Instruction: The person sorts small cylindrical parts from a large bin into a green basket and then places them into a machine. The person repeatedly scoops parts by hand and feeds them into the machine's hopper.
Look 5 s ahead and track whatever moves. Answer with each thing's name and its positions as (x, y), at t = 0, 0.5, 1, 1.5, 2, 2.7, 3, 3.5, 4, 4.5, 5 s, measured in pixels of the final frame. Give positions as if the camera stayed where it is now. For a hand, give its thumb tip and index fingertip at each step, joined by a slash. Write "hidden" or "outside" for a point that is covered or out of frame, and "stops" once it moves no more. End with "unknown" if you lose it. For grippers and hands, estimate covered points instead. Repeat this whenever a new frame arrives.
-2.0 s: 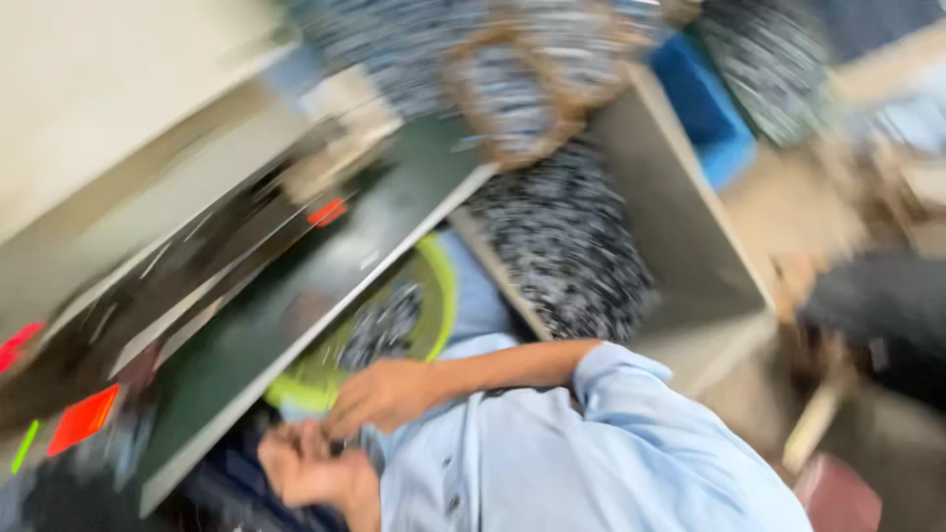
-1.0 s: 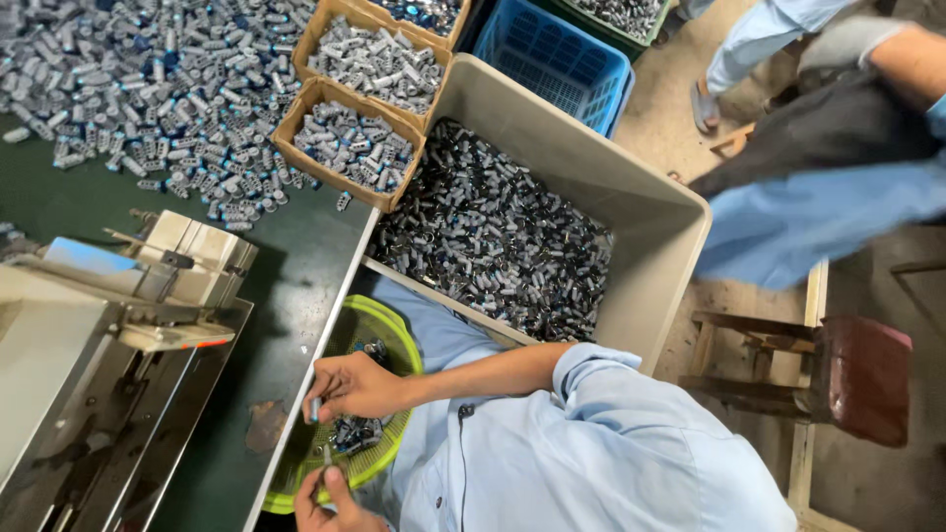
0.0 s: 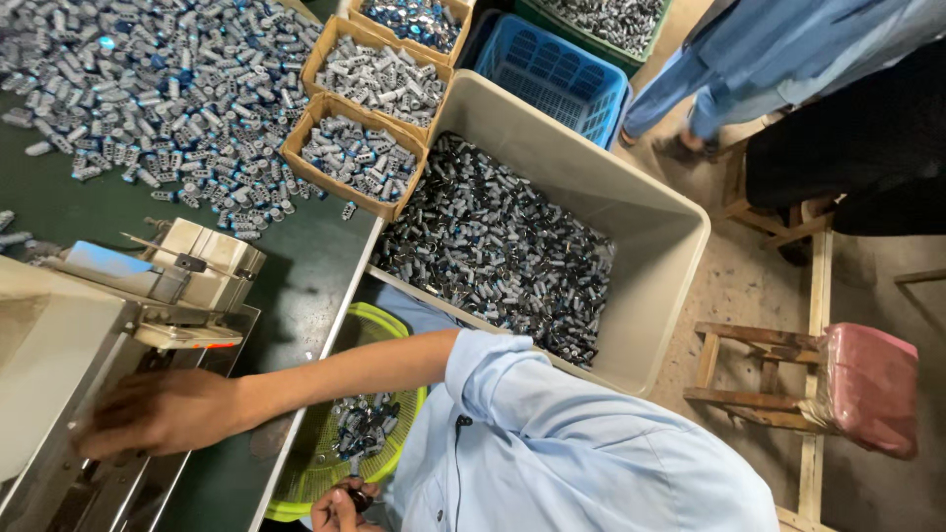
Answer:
small grey cylindrical part with blue cap: hidden hidden (313, 478) (308, 450) hidden hidden hidden hidden hidden hidden hidden
left hand: (333, 488)/(337, 490) (321, 494)/(321, 492) (312, 494)/(306, 496) (312, 522)/(303, 520) (377, 451)/(344, 444) (370, 455)/(365, 450) (348, 454)/(337, 449) (339, 474)/(329, 472) (365, 427)/(351, 419) (359, 440)/(334, 437) (329, 478)/(313, 480)
right hand: (93, 466)/(35, 454) (204, 475)/(166, 492) (318, 484)/(311, 477) (312, 456)/(309, 441) (121, 449)/(48, 453) (361, 429)/(343, 433) (387, 388)/(380, 385) (379, 426)/(364, 428) (367, 423)/(354, 421) (388, 426)/(373, 425) (378, 436)/(375, 419)

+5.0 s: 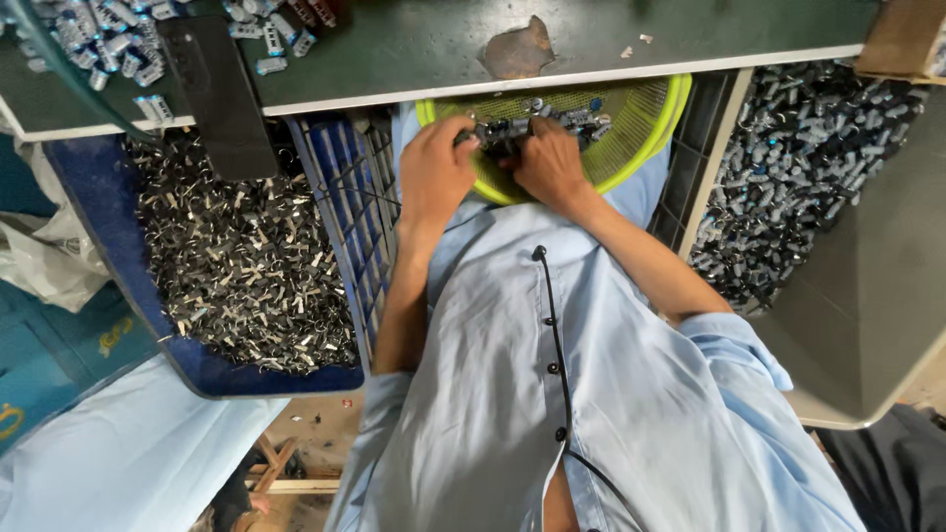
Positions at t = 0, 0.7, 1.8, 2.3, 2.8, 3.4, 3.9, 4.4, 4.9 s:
small grey cylindrical part with blue cap: hidden hidden hidden hidden hidden (572, 149) (578, 30) hidden hidden
left hand: (477, 144)/(471, 128) (517, 162)/(510, 144) (522, 198)/(517, 186) (592, 137)/(604, 115) (571, 155)/(567, 143) (555, 163)/(548, 151) (466, 148)/(475, 151) (465, 165)/(471, 170) (490, 158)/(483, 147)
right hand: (509, 161)/(525, 149) (546, 160)/(546, 142) unknown

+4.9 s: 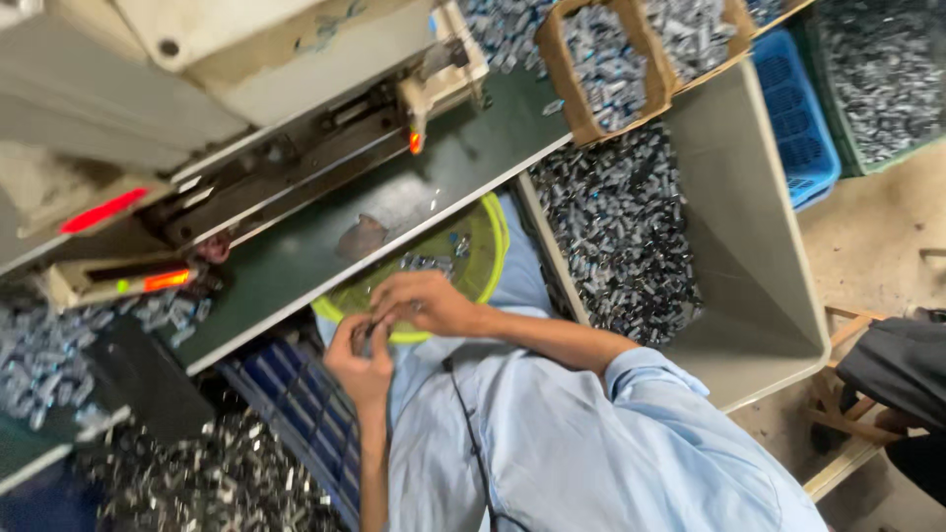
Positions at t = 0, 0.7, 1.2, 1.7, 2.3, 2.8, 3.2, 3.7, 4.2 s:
small grey cylindrical part with blue cap: (372, 325) (374, 227) hidden hidden hidden hidden hidden hidden hidden
left hand: (380, 321)/(371, 316) (242, 490)/(274, 446) (404, 328)/(398, 319) (413, 297)/(411, 287) (413, 310)/(412, 296) (390, 306)/(384, 294) (389, 315)/(386, 302) (395, 320)/(396, 304) (415, 312)/(426, 289)
right hand: (390, 320)/(383, 313) (379, 232)/(387, 214) (310, 111)/(301, 116) (299, 128)/(276, 139) (358, 167)/(348, 159) (456, 286)/(448, 274) (429, 319)/(420, 307) (466, 283)/(459, 274) (569, 269)/(577, 258)

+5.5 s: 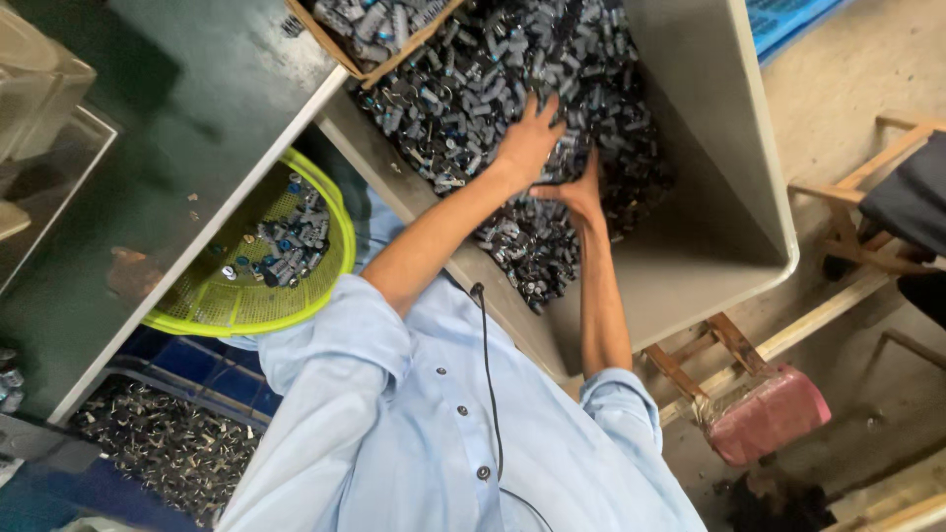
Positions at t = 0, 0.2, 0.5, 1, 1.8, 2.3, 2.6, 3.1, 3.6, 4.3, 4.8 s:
handful of grey and black cylindrical parts: (565, 160) (560, 159) (553, 166) (551, 177) (471, 247) (268, 266) (288, 240) hidden hidden hidden hidden
left hand: (541, 147)/(584, 103) (535, 158)/(578, 108) (535, 158)/(561, 125) (525, 192)/(560, 135) (440, 282)/(472, 216) (306, 279)/(250, 263) (317, 271)/(262, 222) (317, 274)/(246, 241) (289, 298)/(244, 261) (479, 187)/(514, 126) (481, 165)/(549, 89)
right hand: (517, 187)/(591, 114) (510, 188)/(587, 116) (510, 193)/(565, 123) (515, 197)/(559, 135) (438, 290)/(484, 200) (304, 278)/(245, 240) (315, 264)/(265, 215) (301, 307)/(249, 269) (312, 320)/(267, 284) (461, 147)/(560, 75) (469, 192)/(539, 92)

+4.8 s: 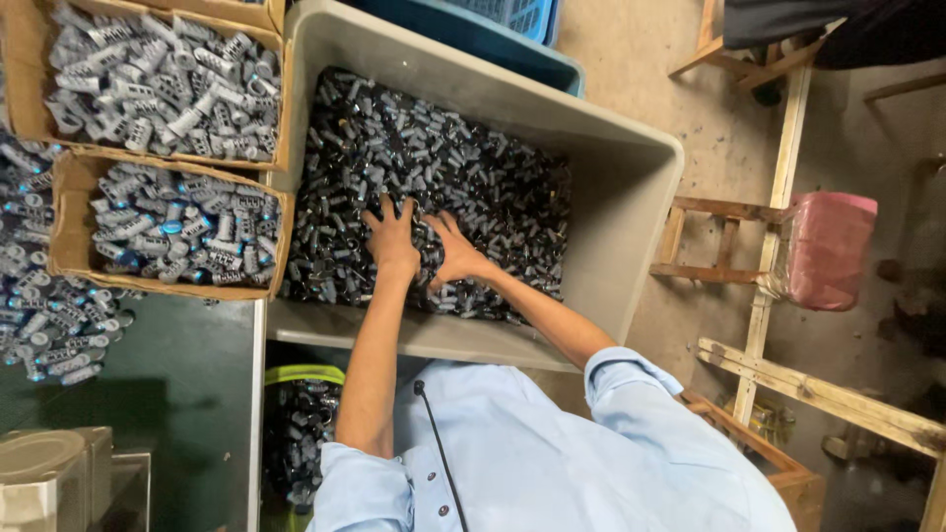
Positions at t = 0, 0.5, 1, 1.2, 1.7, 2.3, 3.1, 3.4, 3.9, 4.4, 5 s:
handful of grey and black cylindrical parts: (426, 244) (423, 237) (422, 239) (425, 239) (436, 259) (317, 472) hidden hidden hidden hidden hidden
left hand: (412, 267)/(413, 185) (412, 252)/(405, 191) (405, 248)/(413, 206) (408, 254)/(416, 206) (417, 291)/(420, 230) (338, 457)/(281, 482) (324, 463)/(282, 460) (340, 488)/(283, 485) (319, 483)/(305, 485) (309, 514)/(297, 515) outside
right hand: (416, 293)/(406, 194) (415, 280)/(414, 206) (403, 274)/(407, 215) (403, 269)/(410, 214) (428, 298)/(434, 241) (340, 450)/(291, 456) (312, 451)/(310, 442) (308, 459)/(320, 437) (313, 484)/(303, 477) (325, 473)/(314, 461) outside

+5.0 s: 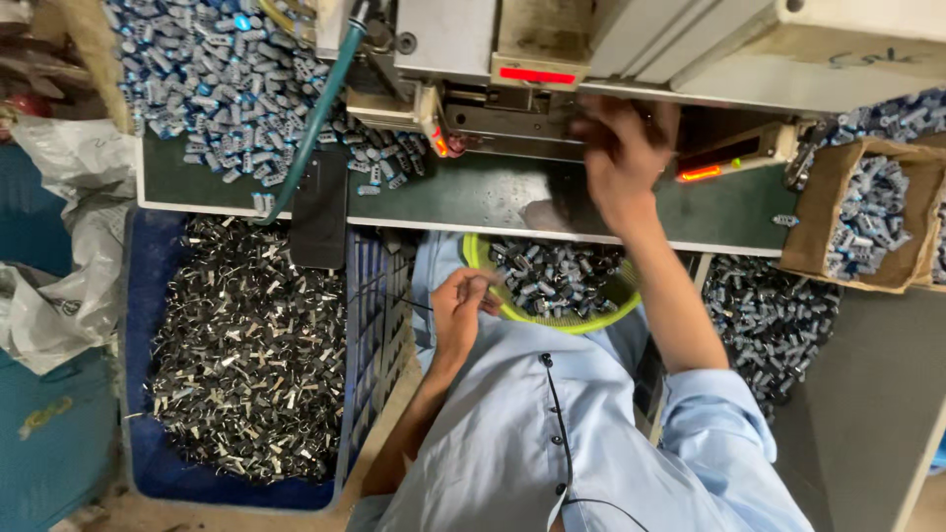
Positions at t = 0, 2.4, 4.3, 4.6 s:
left hand: (482, 279)/(490, 283) (559, 289)/(556, 283) (537, 310)/(559, 302) (531, 319)/(539, 315)
right hand: (595, 134)/(595, 125) (588, 187)/(582, 180) (581, 179)/(575, 164) (540, 301)/(529, 286)

